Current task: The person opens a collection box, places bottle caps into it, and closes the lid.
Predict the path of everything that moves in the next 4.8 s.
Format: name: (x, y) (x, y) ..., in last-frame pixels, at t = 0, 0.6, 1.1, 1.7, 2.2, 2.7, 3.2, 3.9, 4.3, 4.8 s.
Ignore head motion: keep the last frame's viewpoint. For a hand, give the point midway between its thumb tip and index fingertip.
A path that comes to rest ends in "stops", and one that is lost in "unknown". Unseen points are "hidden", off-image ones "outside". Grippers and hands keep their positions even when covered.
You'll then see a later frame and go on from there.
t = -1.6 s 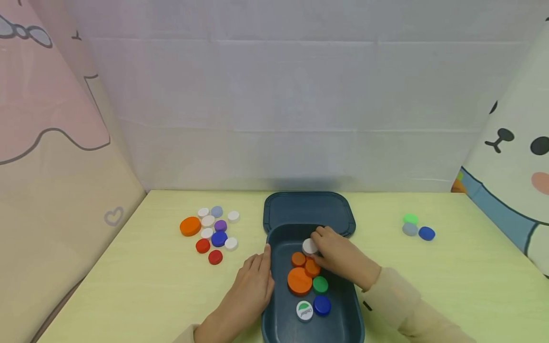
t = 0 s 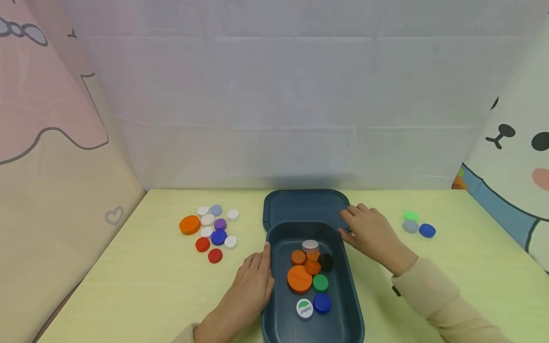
translucent gray-blue bottle cap: (410, 227) (410, 227) (410, 227) (410, 227) (410, 226) (407, 224) (384, 218) (337, 225) (312, 241) (300, 250)
right hand: (342, 227) (382, 220) (402, 222) (410, 226) (410, 227) (406, 223) (384, 219) (340, 228) (313, 242) (300, 250)

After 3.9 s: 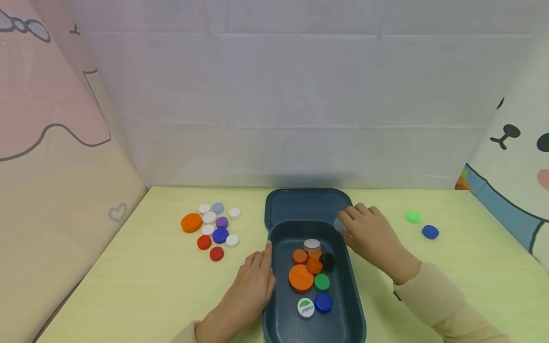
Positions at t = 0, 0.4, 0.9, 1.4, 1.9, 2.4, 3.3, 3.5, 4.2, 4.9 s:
translucent gray-blue bottle cap: (340, 225) (314, 241) (302, 250) (299, 247) (288, 241) stops
right hand: (343, 228) (315, 242) (302, 250) (301, 248) (306, 246) (327, 233) (394, 219) (409, 222) (430, 232) (431, 235)

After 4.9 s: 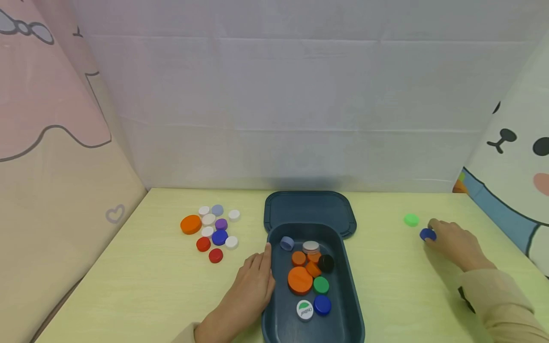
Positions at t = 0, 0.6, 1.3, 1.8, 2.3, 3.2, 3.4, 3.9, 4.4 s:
blue bottle cap: (428, 234) (428, 235) (419, 231) (389, 227) (353, 234) (300, 261) (298, 263) (294, 264) (294, 265)
right hand: (429, 237) (427, 238) (416, 234) (388, 230) (352, 237) (299, 262) (298, 264) (293, 266) (301, 255)

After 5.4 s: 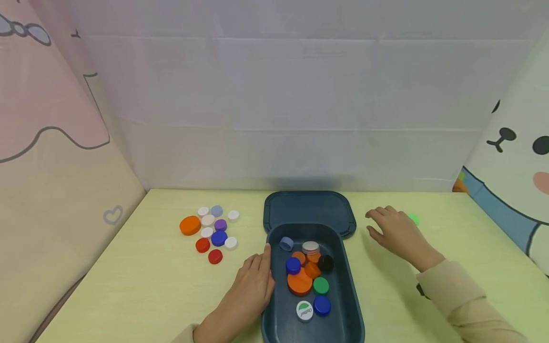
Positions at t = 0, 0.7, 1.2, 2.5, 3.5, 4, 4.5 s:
light green bottle cap: (413, 218) (413, 218) (411, 220) (409, 220) (364, 236) (340, 257) (330, 272)
right hand: (367, 223) (400, 220) (411, 220) (409, 220) (364, 239) (339, 260) (329, 277)

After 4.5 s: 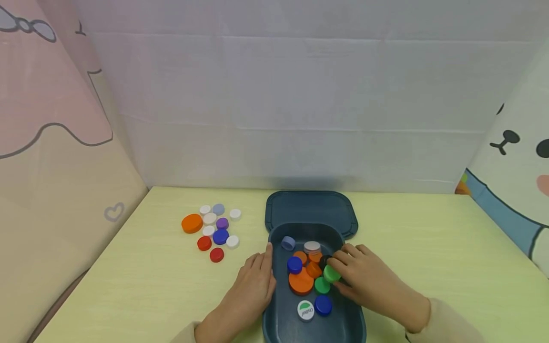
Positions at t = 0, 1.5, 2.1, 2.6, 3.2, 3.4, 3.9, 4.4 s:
red bottle cap: (217, 254) (217, 254) (217, 254) (217, 254) (218, 254) (218, 255) (220, 254) (235, 245)
right hand: (331, 277) (334, 262) (342, 259) stops

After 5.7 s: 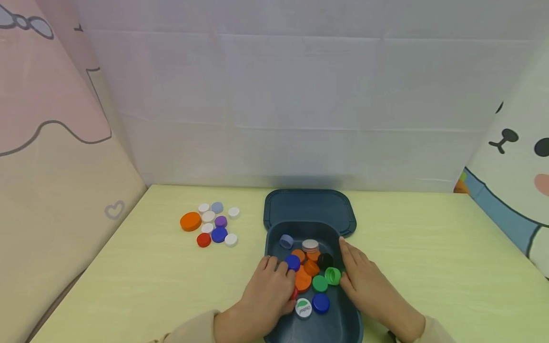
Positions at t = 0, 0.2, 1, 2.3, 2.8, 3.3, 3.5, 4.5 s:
small white bottle cap: (231, 240) (231, 240) (231, 240) hidden (235, 240) (234, 240) (234, 240) (244, 235)
left hand: (293, 292) (291, 298) (291, 296) (239, 239) (233, 239) (229, 241) (229, 241) (240, 238)

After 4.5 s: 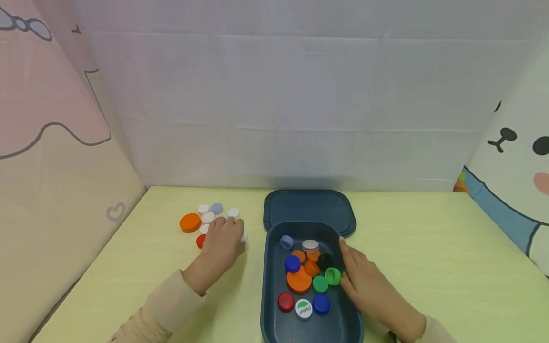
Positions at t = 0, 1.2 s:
small white bottle cap: (244, 236) (294, 284)
left hand: (240, 239) (293, 284)

